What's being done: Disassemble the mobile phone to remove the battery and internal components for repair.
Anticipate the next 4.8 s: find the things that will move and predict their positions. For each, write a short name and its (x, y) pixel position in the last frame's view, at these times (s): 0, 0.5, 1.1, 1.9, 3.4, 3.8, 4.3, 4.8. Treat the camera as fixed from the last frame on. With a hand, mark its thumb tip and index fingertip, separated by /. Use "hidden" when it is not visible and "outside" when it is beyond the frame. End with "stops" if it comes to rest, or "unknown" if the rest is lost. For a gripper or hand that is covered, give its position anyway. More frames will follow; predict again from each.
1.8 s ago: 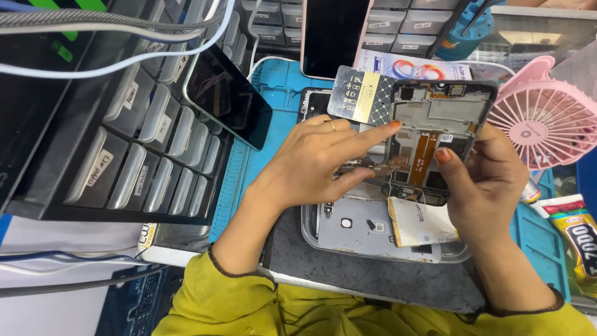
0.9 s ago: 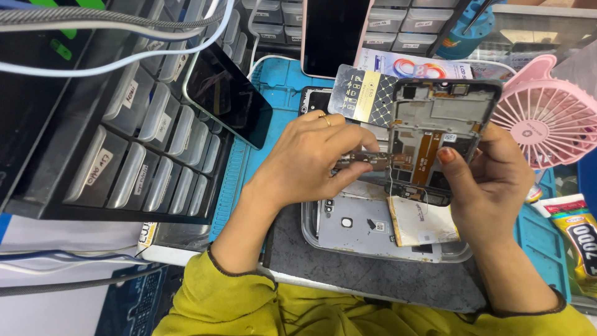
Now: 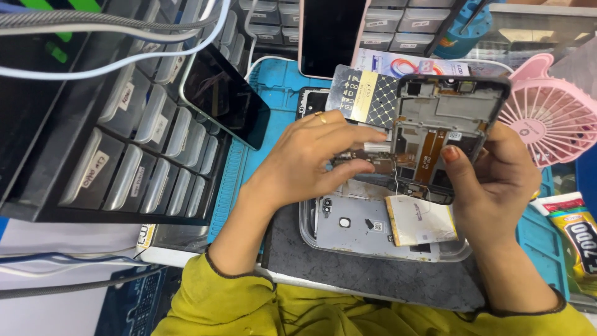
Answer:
opened phone chassis with orange flex cables: (442, 138) (438, 142) (417, 152) (432, 143) (366, 92) (367, 101) (408, 150) (415, 168)
phone motherboard with copper shielding: (366, 161) (365, 161) (369, 163) (371, 168) (348, 135) (348, 138) (379, 170) (385, 184)
blue precision screwdriver: hidden hidden hidden hidden (467, 177) (480, 161) (591, 135) (556, 132)
left hand: (373, 167)/(380, 139) (376, 167)/(390, 128) (365, 164)/(374, 139) (370, 173)/(388, 135) (347, 121)/(341, 110) (348, 125)/(345, 112) (387, 158)/(377, 151) (397, 172)/(395, 163)
right hand: (452, 147)/(465, 123) (448, 151)/(462, 124) (433, 167)/(441, 154) (445, 157)/(452, 142) (480, 203)/(486, 189) (502, 196)/(497, 159) (582, 148)/(558, 126) outside

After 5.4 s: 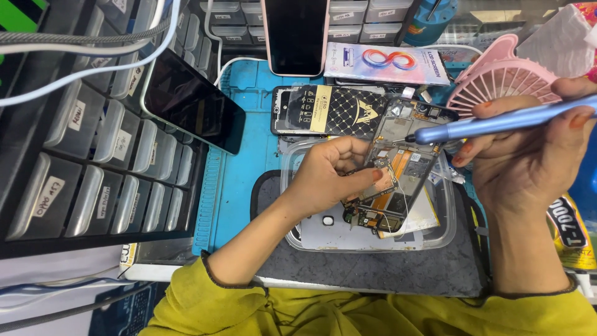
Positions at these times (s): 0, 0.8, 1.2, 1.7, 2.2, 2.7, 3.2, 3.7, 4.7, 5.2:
opened phone chassis with orange flex cables: (399, 164) (402, 166) (401, 166) (401, 165) (401, 165) (409, 174) (416, 162) (383, 145) (374, 138) (371, 132)
phone motherboard with copper shielding: (373, 183) (376, 183) (377, 183) (377, 183) (376, 183) (381, 193) (384, 187) (359, 167) (355, 160) (358, 161)
blue precision screwdriver: (504, 122) (511, 112) (500, 120) (500, 121) (499, 122) (545, 115) (577, 119) (461, 138) (448, 129) (412, 121)
left hand: (380, 172)/(379, 164) (381, 175)/(379, 167) (384, 176)/(383, 165) (383, 176)/(382, 165) (383, 175)/(381, 165) (390, 191)/(388, 173) (392, 183)/(387, 169) (363, 153)/(359, 141) (354, 145)/(355, 137) (356, 144)/(354, 132)
right hand: (582, 115)/(554, 95) (587, 106)/(563, 88) (567, 109)/(544, 94) (568, 111)/(547, 97) (562, 112)/(544, 99) outside/(595, 84) outside/(594, 71) (450, 126)/(447, 117) (430, 133)/(450, 101) (407, 147)/(402, 135)

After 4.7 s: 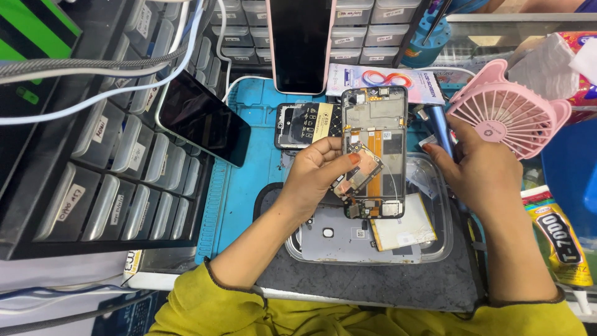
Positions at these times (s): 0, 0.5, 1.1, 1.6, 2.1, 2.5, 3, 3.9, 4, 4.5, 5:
opened phone chassis with orange flex cables: (375, 151) (372, 146) (372, 147) (373, 146) (382, 161) (385, 171) (391, 176) (396, 179) (396, 179) (402, 183) (407, 186)
phone motherboard with copper shielding: (357, 172) (360, 173) (365, 178) (384, 177) (434, 111) (428, 127) (420, 134) (413, 139) (412, 139) (416, 145) (424, 151)
blue precision screwdriver: (446, 145) (411, 136) (411, 136) (411, 136) (411, 136) (411, 136) hidden hidden hidden hidden hidden
left hand: (357, 158)/(357, 151) (358, 157)/(356, 146) (365, 160)/(359, 146) (357, 155)/(357, 147) (365, 162)/(366, 151) (369, 167)/(372, 158) (375, 175)/(377, 160) (379, 182)/(381, 164) (378, 182)/(381, 163) (384, 188)/(386, 169) (388, 193)/(390, 178)
right hand: (428, 148)/(448, 118) (406, 160)/(402, 149) (384, 177)/(383, 163) (409, 164)/(398, 145) (448, 145)/(450, 123) (445, 128)/(451, 134) (439, 138)/(438, 116) (448, 135)/(436, 140) (447, 135)/(436, 140) (431, 142)/(456, 137) (426, 154)/(468, 141)

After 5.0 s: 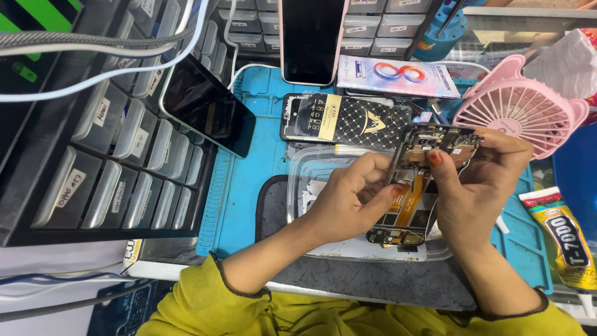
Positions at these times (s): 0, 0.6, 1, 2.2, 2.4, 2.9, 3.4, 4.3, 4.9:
opened phone chassis with orange flex cables: (418, 185) (407, 165) (399, 156) (403, 165) (407, 166) (408, 170) (406, 166) (406, 169) (396, 159)
phone motherboard with copper shielding: (437, 149) (417, 125) (407, 119) (411, 146) (415, 148) (418, 158) (416, 170) (416, 172) (406, 133)
left hand: (398, 191)/(400, 176) (389, 174)/(391, 156) (380, 166)/(386, 131) (367, 164)/(376, 144) (371, 167)/(378, 145) (369, 172)/(382, 143) (371, 178)/(376, 146) (367, 180)/(381, 148) (367, 158)/(383, 147)
right hand: (440, 153)/(484, 140) (456, 141)/(470, 123) (432, 151)/(440, 135) (441, 163)/(460, 144) (442, 157)/(466, 155) (443, 162)/(472, 162) (445, 173)/(474, 170) (443, 172)/(476, 170) (431, 137)/(455, 126)

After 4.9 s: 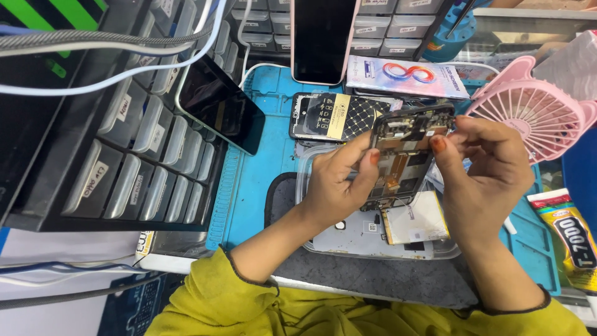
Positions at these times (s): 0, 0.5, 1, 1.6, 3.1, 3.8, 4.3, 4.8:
opened phone chassis with orange flex cables: (403, 157) (395, 152) (393, 163) (382, 166) (388, 175) (372, 168) stops
phone motherboard with copper shielding: (413, 131) (400, 117) (397, 122) (384, 125) (386, 122) (379, 119) (375, 122) (382, 125)
left hand: (374, 155)/(390, 144) (365, 142)/(380, 120) (370, 141)/(387, 133) (346, 124)/(347, 154) (368, 136)/(379, 146) (364, 127)/(397, 133) (339, 116)/(402, 130) (345, 125)/(353, 123)
right hand: (438, 136)/(463, 125) (417, 115)/(447, 110) (409, 117)/(426, 117) (416, 130)/(418, 121) (410, 130)/(406, 127) (411, 134)/(410, 111) (405, 143)/(416, 108) (398, 149)/(413, 108)

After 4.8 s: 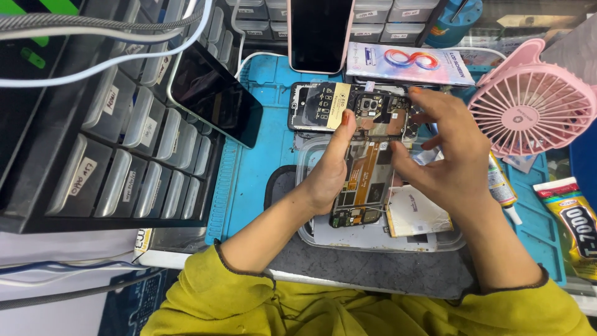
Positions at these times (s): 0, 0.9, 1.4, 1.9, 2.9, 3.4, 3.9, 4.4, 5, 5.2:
opened phone chassis with orange flex cables: (369, 159) (366, 158) (368, 160) (373, 169) (376, 171) (382, 176) (378, 179) (369, 176) stops
phone motherboard with copper shielding: (382, 115) (379, 114) (381, 115) (390, 127) (395, 130) (398, 137) (389, 133) (376, 126) (375, 133) (374, 132)
left hand: (343, 114)/(352, 113) (346, 109)/(405, 131) (345, 109)/(409, 122) (358, 124)/(411, 142) (369, 131)/(414, 146) (357, 135)/(420, 146) (355, 125)/(423, 145) (335, 110)/(409, 140) (337, 114)/(409, 136) (338, 113)/(409, 134)
right hand: (399, 139)/(414, 95) (396, 137)/(413, 101) (406, 126)/(414, 109) (400, 131)/(418, 108) (419, 124)/(434, 114) (417, 124)/(438, 120) (405, 123)/(429, 121) (415, 128)/(418, 103) (404, 145)/(406, 105) (401, 144)/(409, 100)

